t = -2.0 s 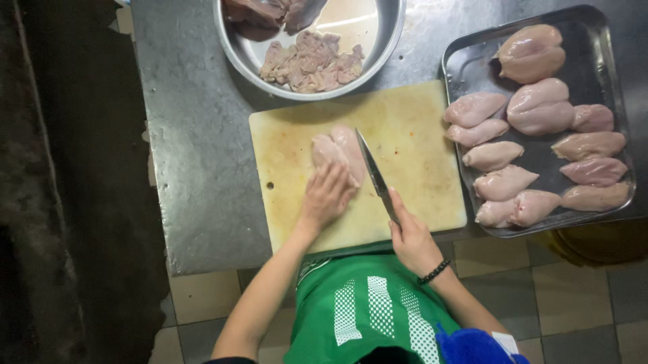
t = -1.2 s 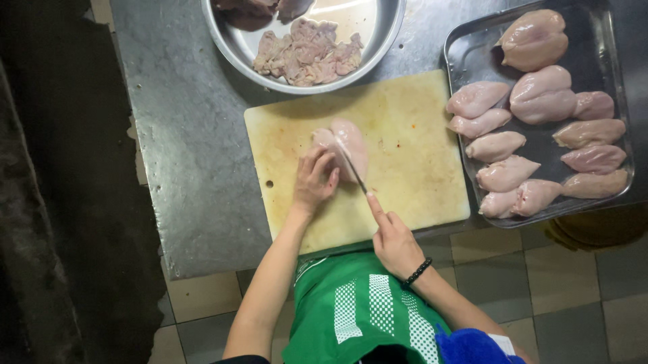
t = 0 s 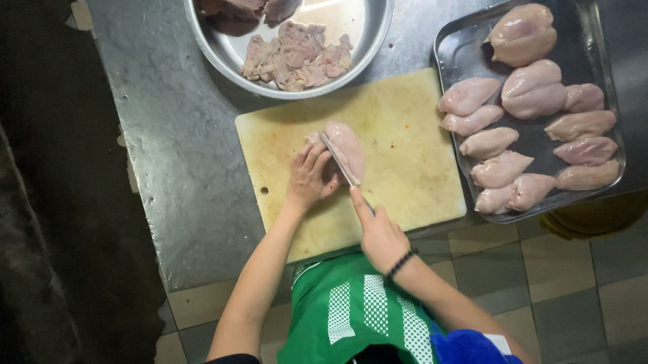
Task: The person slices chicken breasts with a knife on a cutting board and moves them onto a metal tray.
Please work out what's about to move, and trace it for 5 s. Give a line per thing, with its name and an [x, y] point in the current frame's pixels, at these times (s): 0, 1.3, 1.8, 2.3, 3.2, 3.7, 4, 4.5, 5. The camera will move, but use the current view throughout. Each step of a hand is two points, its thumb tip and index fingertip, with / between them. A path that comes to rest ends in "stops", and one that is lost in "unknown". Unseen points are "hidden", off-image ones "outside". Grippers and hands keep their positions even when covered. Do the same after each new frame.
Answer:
kitchen knife: [350, 179] [368, 210] [374, 212] [359, 190] [342, 173] [343, 173] [353, 177] [352, 176] [362, 187]
left hand: [336, 174]/[328, 150] [331, 173]/[327, 154] [328, 177]/[331, 158] [327, 181]/[329, 166] [329, 184]/[333, 166] [323, 191]/[326, 171] [323, 187]/[327, 167] [320, 191]/[326, 170] [318, 194]/[325, 173]
right hand: [369, 227]/[355, 189] [399, 261]/[382, 223] [403, 266]/[390, 227] [386, 237]/[372, 203] [368, 215]/[351, 180] [368, 213]/[356, 178] [376, 214]/[368, 180] [378, 204]/[363, 176] [403, 223]/[384, 197]

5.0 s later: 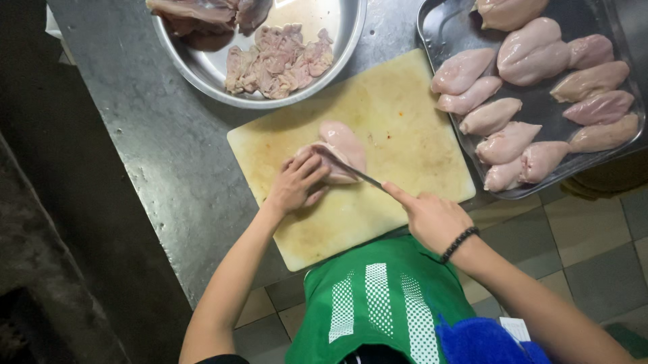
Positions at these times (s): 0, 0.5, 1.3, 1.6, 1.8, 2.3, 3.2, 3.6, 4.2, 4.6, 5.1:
kitchen knife: [362, 177] [371, 190] [367, 189] [360, 185] [358, 183] [374, 194] [340, 160] [346, 175] [352, 175] [373, 194] [365, 183]
left hand: [324, 190]/[327, 168] [329, 190]/[332, 168] [325, 196]/[329, 176] [328, 196]/[330, 173] [329, 195]/[329, 175] [326, 197]/[329, 177] [325, 201]/[324, 177] [324, 198]/[325, 175] [321, 198]/[320, 177] [311, 201]/[313, 181] [306, 178]/[316, 164]
right hand: [409, 208]/[386, 184] [419, 226]/[398, 199] [422, 228]/[393, 199] [409, 224]/[388, 196] [403, 217]/[380, 192] [425, 231]/[401, 203] [369, 193]/[354, 168] [378, 202]/[361, 176] [383, 205]/[370, 180] [418, 228]/[405, 204] [409, 219]/[393, 195]

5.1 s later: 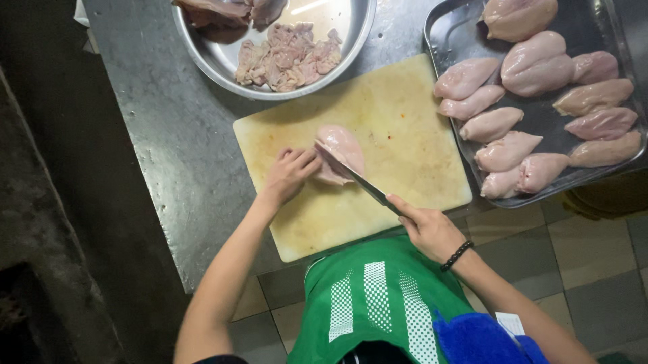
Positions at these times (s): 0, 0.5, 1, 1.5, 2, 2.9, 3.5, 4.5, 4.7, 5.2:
kitchen knife: [363, 183] [337, 187] [365, 199] [395, 226] [423, 207] [407, 174] [382, 166] [363, 159] [363, 159] [358, 155]
bone-in chicken breast: [337, 155] [339, 155] [341, 157] [341, 157] [341, 157] [336, 139] [342, 147] [350, 146] stops
boneless chicken fillet: hidden [322, 188] [303, 187] [302, 174] [513, 22] [456, 44] stops
left hand: [306, 174]/[316, 162] [305, 199]/[314, 187] [290, 199]/[296, 186] [303, 188]/[304, 164] [492, 46]/outside [334, 155]/[319, 142] [353, 158]/[341, 121] [336, 138]/[331, 121] stops
right hand: [404, 221]/[390, 196] [370, 220]/[353, 194] [401, 232]/[385, 210] [436, 259]/[417, 229] [450, 246]/[443, 215] [429, 218]/[426, 185] [400, 216]/[396, 177] [381, 213]/[376, 180] [381, 212]/[376, 177] [377, 212]/[370, 175]

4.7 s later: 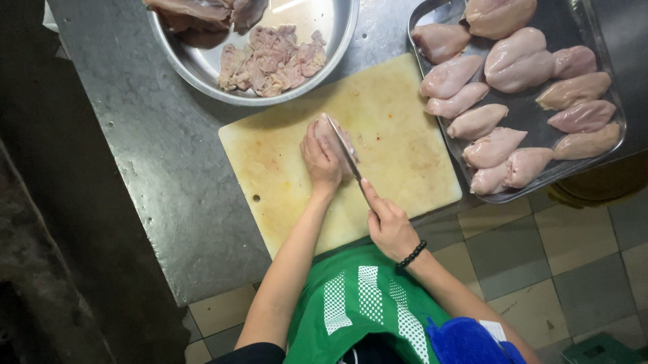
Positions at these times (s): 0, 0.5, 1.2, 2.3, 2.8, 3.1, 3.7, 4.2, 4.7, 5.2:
kitchen knife: [350, 160] [345, 155] [344, 146] [386, 189] [390, 193] [390, 186] [385, 189] [370, 172] [372, 176] [383, 175]
left hand: [322, 139]/[315, 122] [320, 137]/[312, 121] [328, 141]/[319, 121] [337, 173]/[342, 156] [336, 174]/[342, 151] [329, 177]/[340, 158] [328, 175]/[338, 155] [327, 176]/[336, 156] [326, 177]/[332, 150] [321, 174]/[335, 155]
right hand: [372, 212]/[365, 177] [368, 212]/[359, 175] [370, 191]/[359, 160] [423, 239]/[410, 208] [427, 245]/[413, 214] [423, 235]/[410, 205] [422, 231]/[406, 202] [407, 206]/[391, 178] [410, 210]/[394, 181] [423, 202]/[402, 176]

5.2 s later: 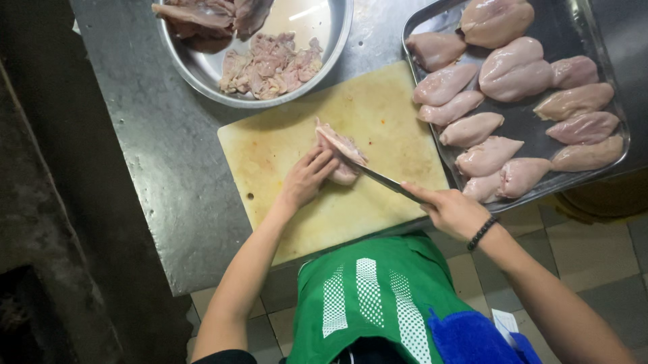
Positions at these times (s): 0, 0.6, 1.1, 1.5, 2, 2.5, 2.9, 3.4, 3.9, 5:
kitchen knife: [382, 180] [374, 174] [349, 163] [341, 154] [360, 162] [361, 167] [374, 181] [369, 182] [365, 182] [350, 174]
left hand: [322, 179]/[335, 160] [320, 180]/[331, 159] [321, 184]/[330, 164] [321, 181]/[327, 159] [322, 179]/[329, 160] [325, 182]/[335, 161] [314, 183]/[330, 167] [314, 182]/[330, 167] [313, 183]/[323, 170] [319, 190]/[322, 166]
right hand: [420, 208]/[400, 181] [407, 198]/[391, 174] [381, 199]/[366, 172] [367, 181]/[354, 158] [390, 180]/[372, 158] [396, 190]/[381, 170] [411, 207]/[396, 184] [404, 206]/[388, 185] [399, 211]/[385, 188] [382, 204]/[367, 180]

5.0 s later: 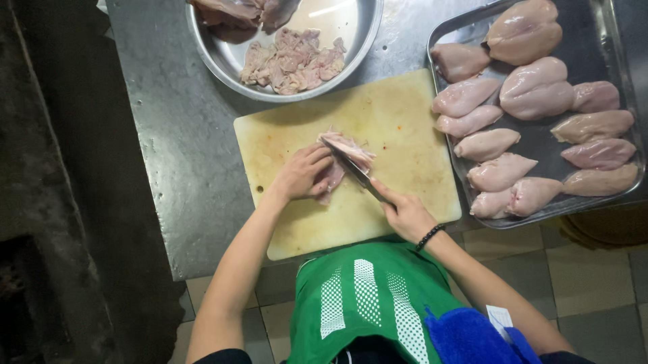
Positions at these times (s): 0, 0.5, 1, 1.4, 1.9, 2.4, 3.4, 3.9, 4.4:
kitchen knife: [357, 172] [357, 171] [391, 213] [396, 207] [427, 205] [449, 201] [432, 175] [433, 171] [429, 164]
bone-in chicken breast: [345, 153] [351, 151] [355, 152] [355, 152] [355, 152] [355, 152] [360, 75] outside outside
boneless chicken fillet: [327, 181] [329, 177] [327, 175] [329, 167] [382, 131] [525, 3] stops
whole tan chicken breast: [523, 32] [523, 32] [523, 32] [523, 32] [523, 32] [523, 32] [523, 32] [523, 32] [564, 18]
left hand: [325, 184]/[330, 161] [325, 184]/[329, 163] [323, 183]/[324, 160] [330, 170]/[320, 162] [394, 124]/[387, 106] [435, 88]/[442, 74] [329, 83]/[331, 76] outside [519, 52]/[569, 13]
right hand: [385, 205]/[373, 179] [381, 199]/[372, 172] [422, 243]/[412, 216] [429, 243]/[419, 215] [449, 248]/[449, 218] [470, 237]/[468, 205] [449, 209]/[450, 178] [450, 209]/[451, 179] [445, 208]/[444, 173]

